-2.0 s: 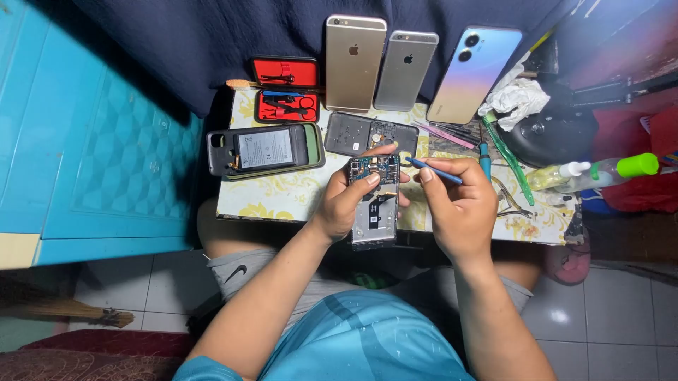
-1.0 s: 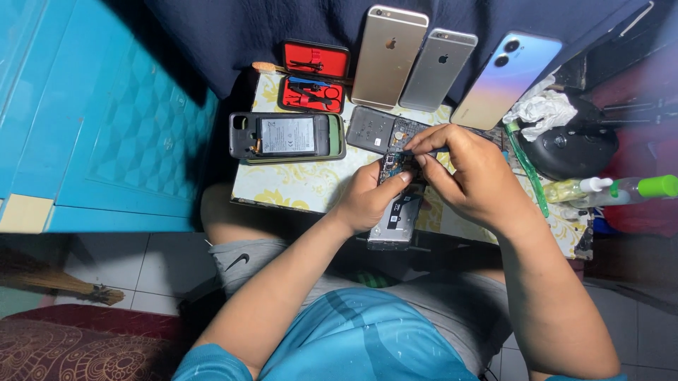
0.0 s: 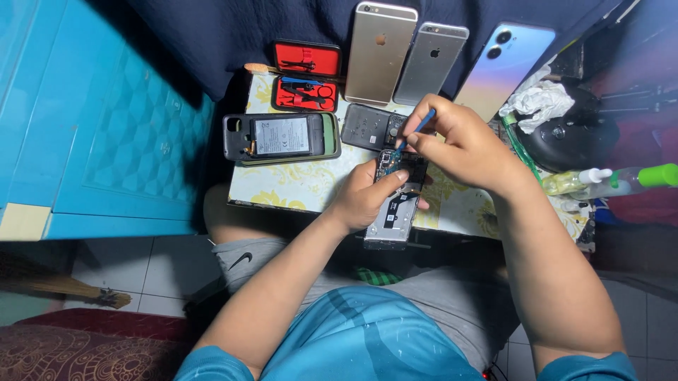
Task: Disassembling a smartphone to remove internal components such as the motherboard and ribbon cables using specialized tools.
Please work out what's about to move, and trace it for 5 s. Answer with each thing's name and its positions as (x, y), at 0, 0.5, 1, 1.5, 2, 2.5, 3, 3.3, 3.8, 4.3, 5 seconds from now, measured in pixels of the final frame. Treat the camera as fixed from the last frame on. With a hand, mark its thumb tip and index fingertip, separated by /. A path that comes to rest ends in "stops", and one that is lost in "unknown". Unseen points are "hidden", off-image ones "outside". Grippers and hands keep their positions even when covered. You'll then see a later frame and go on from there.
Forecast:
opened smartphone chassis: (394, 201) (392, 197) (385, 190) (388, 188) (385, 181) (412, 182) stops
phone motherboard: (399, 165) (396, 161) (381, 159) (384, 157) (377, 148) (391, 150) stops
blue plastic spudger: (417, 129) (457, 135) (385, 197) (377, 194) (391, 194) (461, 182) (438, 177) (436, 176) (437, 173) stops
left hand: (409, 172)/(421, 176) (402, 165)/(421, 141) (335, 152)/(397, 127) (375, 153)/(400, 136) (370, 145)/(388, 124) (401, 156)/(396, 124) (398, 164)/(395, 140) (397, 163)/(395, 139) (398, 161)/(396, 136) stops
right hand: (414, 137)/(407, 132) (452, 134)/(451, 133) (382, 198)/(385, 201) (382, 198)/(381, 208) (396, 201)/(397, 202) (464, 185)/(466, 180) (448, 185)/(443, 178) (446, 185)/(445, 183) (442, 180)/(440, 182) stops

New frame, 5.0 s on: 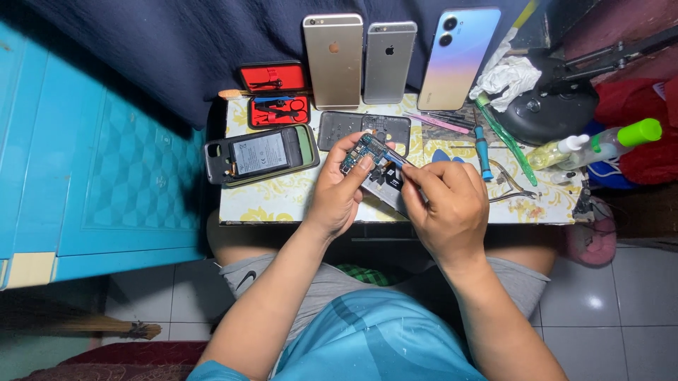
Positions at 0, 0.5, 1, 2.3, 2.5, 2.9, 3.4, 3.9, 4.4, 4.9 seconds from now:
opened smartphone chassis: (385, 179) (385, 180) (389, 184) (393, 188) (393, 190) (394, 193) (393, 191) (396, 192) (399, 192) (400, 196)
phone motherboard: (363, 155) (364, 155) (369, 158) (371, 162) (371, 161) (373, 162) (377, 165) stops
blue plastic spudger: (400, 164) (404, 166) (407, 177) (439, 174) (439, 168) (435, 164) (412, 168) (426, 158) stops
left hand: (366, 161)/(362, 136) (368, 160)/(363, 135) (371, 162)/(367, 137) (378, 166)/(371, 136) (379, 166)/(370, 136) (384, 168)/(374, 135) (382, 169)/(375, 136) stops
right hand: (411, 172)/(407, 172) (412, 172)/(408, 174) (415, 180)/(411, 180) (427, 167)/(429, 163) (438, 163)/(436, 158) (430, 160)/(429, 155) (404, 176)/(403, 170) (429, 155)/(427, 149) (429, 150)/(428, 144) (424, 151)/(423, 146)

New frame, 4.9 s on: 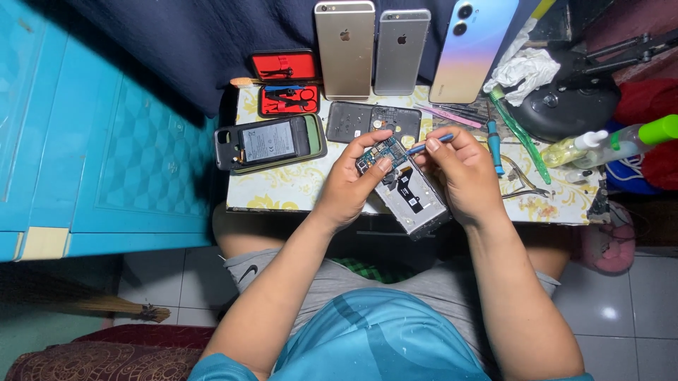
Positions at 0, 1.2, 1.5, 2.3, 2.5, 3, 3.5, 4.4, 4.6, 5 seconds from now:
opened smartphone chassis: (403, 187) (401, 186) (398, 187) (391, 187) (397, 195) (365, 197) (361, 195) stops
phone motherboard: (380, 157) (378, 154) (379, 155) (377, 159) (382, 160) (373, 159) (384, 164) (414, 174) (404, 177) (407, 176)
blue plastic spudger: (429, 145) (445, 133) stops
left hand: (387, 159)/(385, 129) (381, 156)/(381, 128) (385, 158)/(385, 131) (352, 143)/(379, 124) (345, 144)/(385, 135) (338, 133)/(386, 125) (325, 130)/(382, 129) stops
right hand: (431, 143)/(430, 138) (483, 160)/(473, 119) (412, 151)/(403, 136) (389, 164)/(395, 141) (397, 160)/(403, 139) (394, 164)/(401, 156) (403, 176)/(403, 182) (423, 188)/(423, 200) (413, 194)/(412, 204) (393, 211)/(396, 193)

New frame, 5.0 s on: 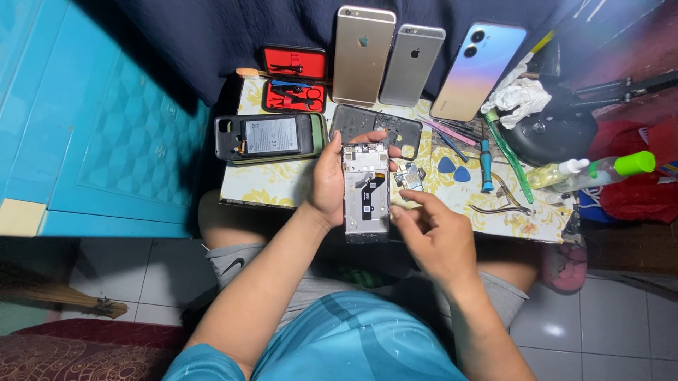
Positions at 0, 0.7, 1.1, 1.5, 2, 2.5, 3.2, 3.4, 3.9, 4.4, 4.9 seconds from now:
opened smartphone chassis: (367, 193) (381, 183) (377, 179) (377, 177) (377, 179) (379, 179) (380, 181) (379, 182) (380, 179) (381, 178) (377, 172)
pink tweezers: (449, 131) (449, 131) (449, 131) (449, 131) (435, 125) (438, 170) (436, 176) (432, 177) (432, 179) (435, 188) (433, 190)
left hand: (337, 131)/(387, 134) (386, 166)/(394, 154) (386, 164)/(389, 154) (381, 158)/(385, 152) (385, 158)/(387, 150) (387, 157)/(391, 149) (388, 161)/(395, 152) (378, 160)/(382, 151) (387, 161)/(392, 151) (388, 159)/(394, 149) (383, 153)/(387, 142)
right hand: (398, 214)/(401, 197) (398, 211)/(392, 206) (444, 200)/(435, 199) (492, 185)/(493, 185) (437, 129)/(443, 126) (444, 173)/(438, 167) (443, 178)/(437, 171) (437, 179)/(434, 175) (436, 177)/(435, 176) (439, 186)/(439, 184) (437, 190)/(437, 186)

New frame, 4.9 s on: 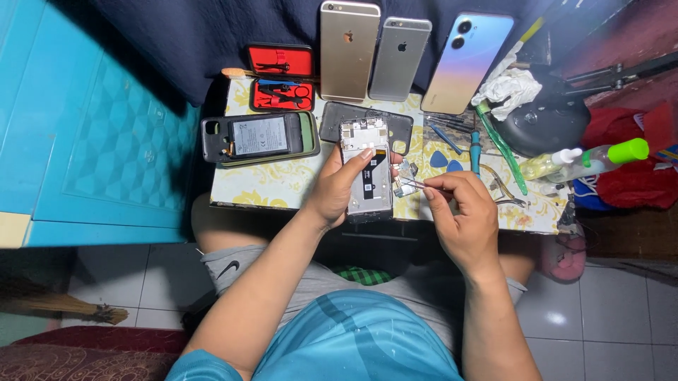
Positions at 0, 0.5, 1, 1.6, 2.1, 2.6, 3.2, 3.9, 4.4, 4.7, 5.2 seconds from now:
opened smartphone chassis: (367, 170) (366, 169) (367, 168) (368, 166) (367, 166) (349, 161) (332, 165) (333, 165) (335, 165) (340, 165) (348, 165)
phone motherboard: (405, 180) (405, 180) (405, 180) (405, 180) (405, 180) (405, 180) (400, 175) (399, 181) (398, 185) (401, 142) (401, 129)
pink tweezers: (424, 186) (415, 190) (418, 188) (448, 175) (461, 142) (447, 140) stops
left hand: (372, 151)/(375, 139) (372, 152)/(374, 139) (372, 152)/(376, 139) (370, 150)/(374, 139) (341, 136)/(382, 136) (311, 139)/(360, 131) (291, 160)/(335, 137) (292, 157)/(337, 137) (293, 156)/(342, 137) (294, 155)/(343, 132) (294, 154)/(339, 122)
right hand: (428, 186)/(428, 182) (418, 189)/(418, 185) (423, 187)/(424, 187) (454, 179)/(451, 175) (471, 146)/(470, 140) (411, 190)/(428, 186) (400, 197)/(420, 187) (406, 206)/(408, 165) (401, 209)/(412, 169) (398, 168)/(416, 129) (404, 156)/(400, 173)

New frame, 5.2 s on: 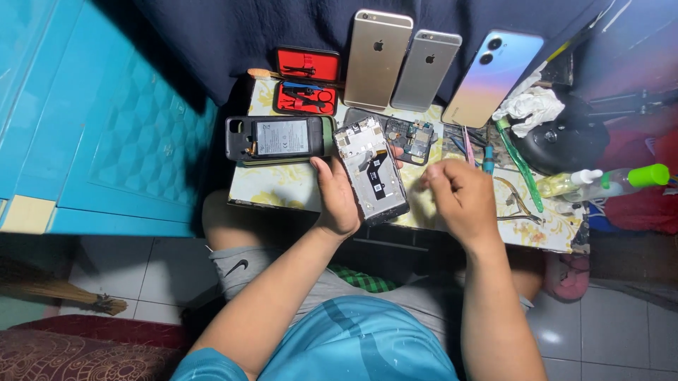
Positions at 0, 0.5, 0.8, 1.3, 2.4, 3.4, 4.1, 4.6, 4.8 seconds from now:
opened smartphone chassis: (372, 173) (388, 180) (390, 181) (393, 184) (397, 178) (402, 217) (389, 205) stops
teal precision screwdriver: (488, 162) (488, 162) (488, 162) (488, 162) (488, 162) (488, 162) (497, 166) (525, 193) (512, 208)
left hand: (319, 158)/(365, 130) (342, 153)/(383, 134) (345, 153)/(383, 132) (348, 153)/(391, 132) (338, 152)/(379, 128) (396, 163)/(430, 155) (370, 152)/(428, 156) (378, 158)/(425, 148) (387, 159)/(426, 151)
right hand: (428, 167)/(422, 183) (409, 203)/(413, 217) (411, 203)/(417, 219) (413, 203)/(422, 221) (430, 190)/(429, 206) (415, 186)/(433, 160) (487, 178)/(502, 166) (516, 191)/(523, 179) (511, 206)/(511, 196)

